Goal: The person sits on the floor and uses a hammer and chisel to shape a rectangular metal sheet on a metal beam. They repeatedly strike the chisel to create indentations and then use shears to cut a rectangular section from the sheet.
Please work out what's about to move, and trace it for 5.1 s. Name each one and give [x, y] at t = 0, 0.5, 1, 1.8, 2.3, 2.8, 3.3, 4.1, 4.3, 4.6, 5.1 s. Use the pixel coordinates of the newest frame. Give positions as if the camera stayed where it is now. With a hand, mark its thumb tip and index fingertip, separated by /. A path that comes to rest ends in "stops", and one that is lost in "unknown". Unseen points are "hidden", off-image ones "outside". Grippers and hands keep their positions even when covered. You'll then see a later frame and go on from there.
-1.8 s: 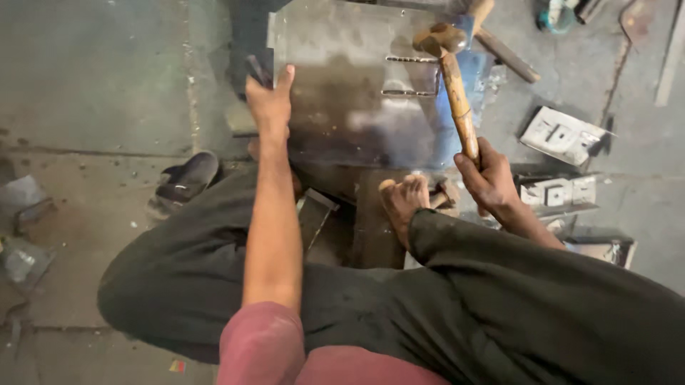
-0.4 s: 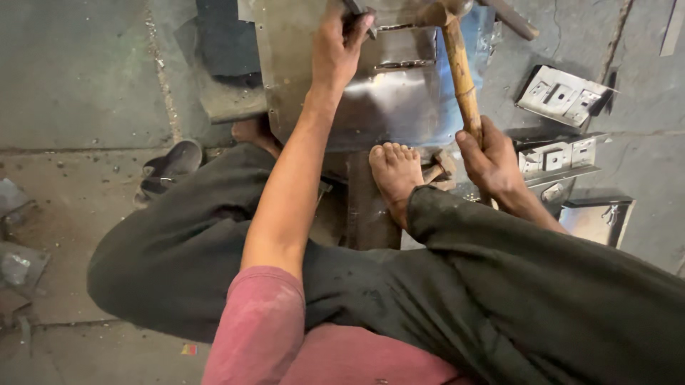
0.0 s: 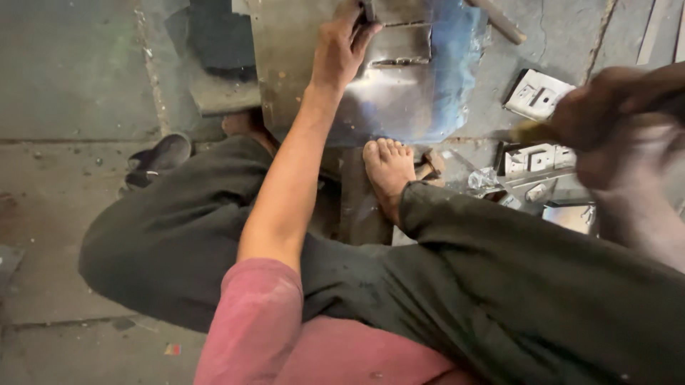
metal sheet with blue edge: [366, 64] [366, 64] [366, 64] [366, 64] [366, 64] [366, 64] [366, 64] [366, 64] [366, 64] [353, 56] [358, 61]
bamboo-handled hammer: [632, 102] [605, 81] [451, 46] [452, 46] [517, 37] [635, 82] [625, 149] [467, 66] [470, 64] [470, 82] [459, 84]
steel chisel: [369, 13] [371, 13] [376, 18] [373, 29] [366, 33] [372, 35] [373, 42] [342, 29] [348, 20] [416, 27] [294, 61]
small rectangular metal cutout: hidden hidden hidden hidden hidden hidden hidden [402, 39] [402, 39] [377, 39] [340, 39]
left hand: [379, 25]/[367, 14] [381, 28]/[370, 7] [381, 32]/[370, 8] [384, 39]/[374, 17] [380, 47]/[370, 24] [379, 50]/[369, 31] [378, 54]/[370, 35] [358, 26]/[348, 12] [385, 37]/[349, 4] [418, 60]/[402, 10] [332, 45]/[308, 40]
right hand: [522, 112]/[530, 123] [518, 101]/[515, 102] [489, 98]/[492, 99] [497, 104]/[503, 114] [516, 101]/[513, 110] [529, 129]/[519, 127] [524, 146]/[519, 137] [466, 124]/[482, 128] [455, 107]/[465, 115] [453, 122]/[462, 132] [446, 123]/[453, 129]

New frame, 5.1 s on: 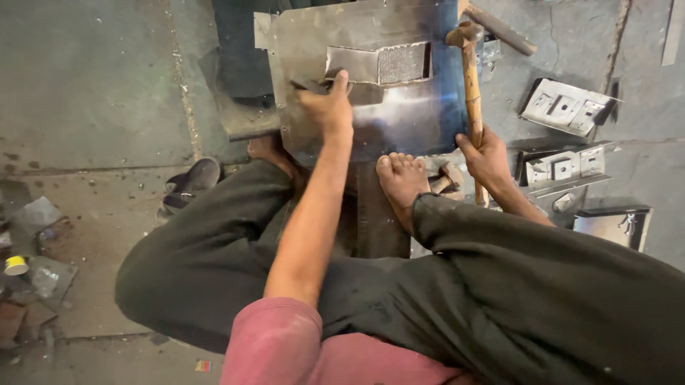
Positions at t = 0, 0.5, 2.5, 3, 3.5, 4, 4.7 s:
metal sheet with blue edge: [369, 83] [368, 80] [331, 76] [332, 68] [361, 76] [353, 80] [368, 5]
bamboo-handled hammer: [472, 98] [457, 92] [411, 101] [418, 96] [433, 89] [446, 151] [462, 153]
steel chisel: [310, 88] [400, 98] [270, 82] [271, 66] [336, 64] hidden hidden
small rectangular metal cutout: [352, 65] [394, 63] hidden hidden hidden hidden hidden
left hand: [344, 71]/[323, 68] [401, 83]/[390, 74] [266, 39]/[264, 41] [252, 23]/[263, 33] [352, 59]/[338, 45] [290, 78]/[276, 72] [304, 20]/[289, 8]
right hand: [459, 136]/[467, 141] [465, 134]/[481, 127] outside [432, 142]/[455, 117] [443, 128]/[453, 120] [447, 168]/[458, 149] [383, 137]/[400, 103]

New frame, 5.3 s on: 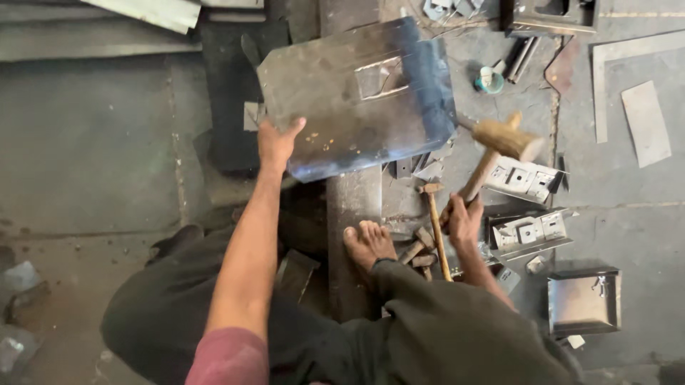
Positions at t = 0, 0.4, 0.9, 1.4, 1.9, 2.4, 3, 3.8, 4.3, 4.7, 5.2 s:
metal sheet with blue edge: [355, 102] [351, 99] [336, 110] [329, 108] [317, 110] [317, 110] [335, 113] [347, 111] [351, 112] [346, 113] [372, 108]
wooden mallet: [492, 158] [389, 81] [371, 104] [361, 95] [371, 110] [363, 109] [368, 81] [353, 99] [353, 113] [387, 116] [399, 223]
left hand: [304, 117]/[284, 112] [307, 114]/[283, 106] [296, 120]/[277, 118] [284, 121]/[259, 112] [264, 124]/[243, 113] [267, 124]/[245, 114] [282, 127]/[259, 115] [297, 126]/[275, 122] [299, 128]/[281, 122] [281, 120]/[283, 121] [319, 204]/[320, 183]
right hand: [450, 186]/[452, 189] [404, 119]/[417, 102] [400, 149]/[407, 137] [404, 154]/[414, 152] [411, 167]/[424, 166] [410, 148]/[417, 139] [403, 134]/[417, 133] [396, 142]/[412, 139] [400, 152]/[411, 149] [417, 165]/[428, 167] [414, 229]/[426, 219]

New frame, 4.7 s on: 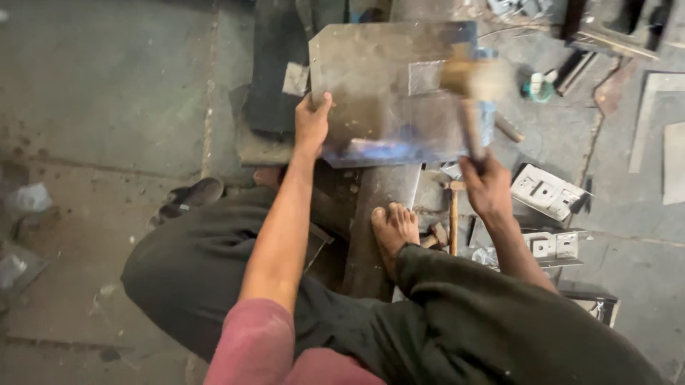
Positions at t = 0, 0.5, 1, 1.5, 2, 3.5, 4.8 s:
metal sheet with blue edge: [396, 94] [422, 93] [423, 88] [424, 103] [424, 103] [349, 46] [323, 110]
wooden mallet: [469, 98] [433, 213] [421, 212] stops
long metal shears: [305, 21] [305, 21] [311, 26] [313, 22] outside [403, 100] [348, 165]
left hand: [331, 88]/[331, 90] [350, 181]/[353, 160] [333, 112]/[317, 102] [310, 98]/[316, 85] [266, 53]/[268, 52] outside [276, 43]/[266, 49]
right hand: [460, 158]/[469, 163] [436, 222]/[449, 215] [444, 170]/[450, 153] [461, 173]/[480, 150] [451, 142]/[457, 129] [370, 161]/[370, 148] [366, 175]/[369, 182]

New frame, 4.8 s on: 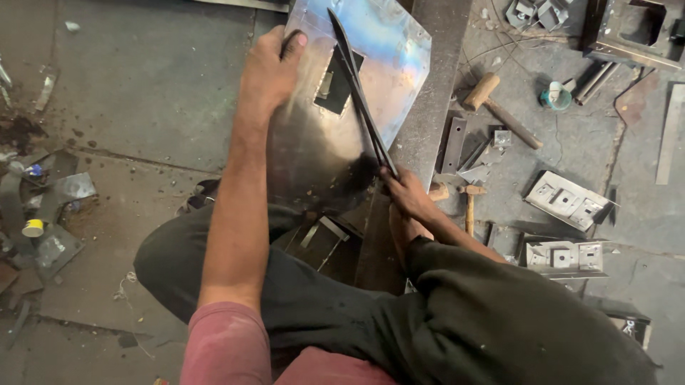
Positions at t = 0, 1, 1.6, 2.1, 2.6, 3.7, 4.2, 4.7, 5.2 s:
metal sheet with blue edge: [342, 102] [336, 102] [282, 83] [277, 91] [298, 89] [296, 76] [301, 73] [305, 70] [309, 68]
long metal shears: [361, 96] [359, 95] [340, 104] [339, 102] [347, 99] [341, 106] [336, 109] [342, 105] [353, 95]
left hand: [303, 36]/[293, 43] [269, 171]/[268, 168] [176, 36]/[173, 57] [178, 33]/[174, 60] [184, 56]/[113, 51] [221, 34]/[206, 37] unknown
right hand: [382, 170]/[385, 178] [380, 165]/[384, 164] [378, 173]/[377, 173] [376, 169]/[380, 176] [376, 166]/[375, 166] [374, 173]/[377, 178] [371, 172]/[375, 177] [369, 169]/[375, 172] [374, 164]/[379, 166]

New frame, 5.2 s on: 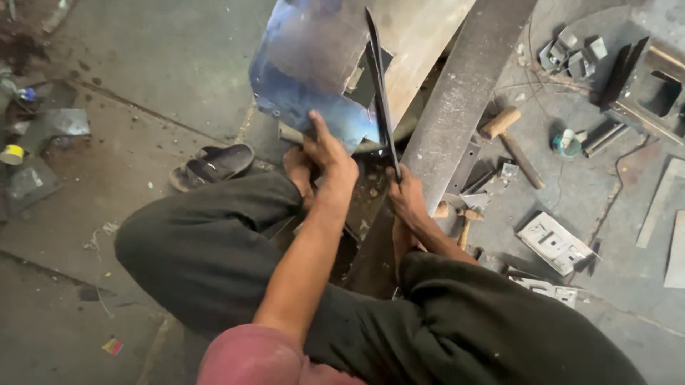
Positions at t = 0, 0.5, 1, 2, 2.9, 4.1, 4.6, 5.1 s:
metal sheet with blue edge: [348, 59] [364, 37] [385, 65] [386, 70] [388, 73] [442, 112] [465, 100] [474, 99]
wooden mallet: [440, 211] [440, 211] [440, 211] [440, 211] [440, 211] [441, 226] [527, 230] [485, 197]
long metal shears: [383, 96] [370, 102] [360, 108] [359, 108] [359, 108] hidden hidden hidden
left hand: [311, 113]/[315, 116] [285, 35]/[284, 40] [303, 14]/[299, 31] [306, 14]/[297, 29] [310, 22]/[299, 21] [448, 108]/[450, 88] [414, 96]/[400, 84] [421, 106]/[411, 89]
right hand: [388, 170]/[391, 172] [390, 180]/[389, 171] [386, 182]/[386, 167] [383, 176]/[388, 180] [382, 176]/[387, 178] [420, 244]/[438, 233] [479, 220]/[480, 226] [441, 162]/[443, 167]

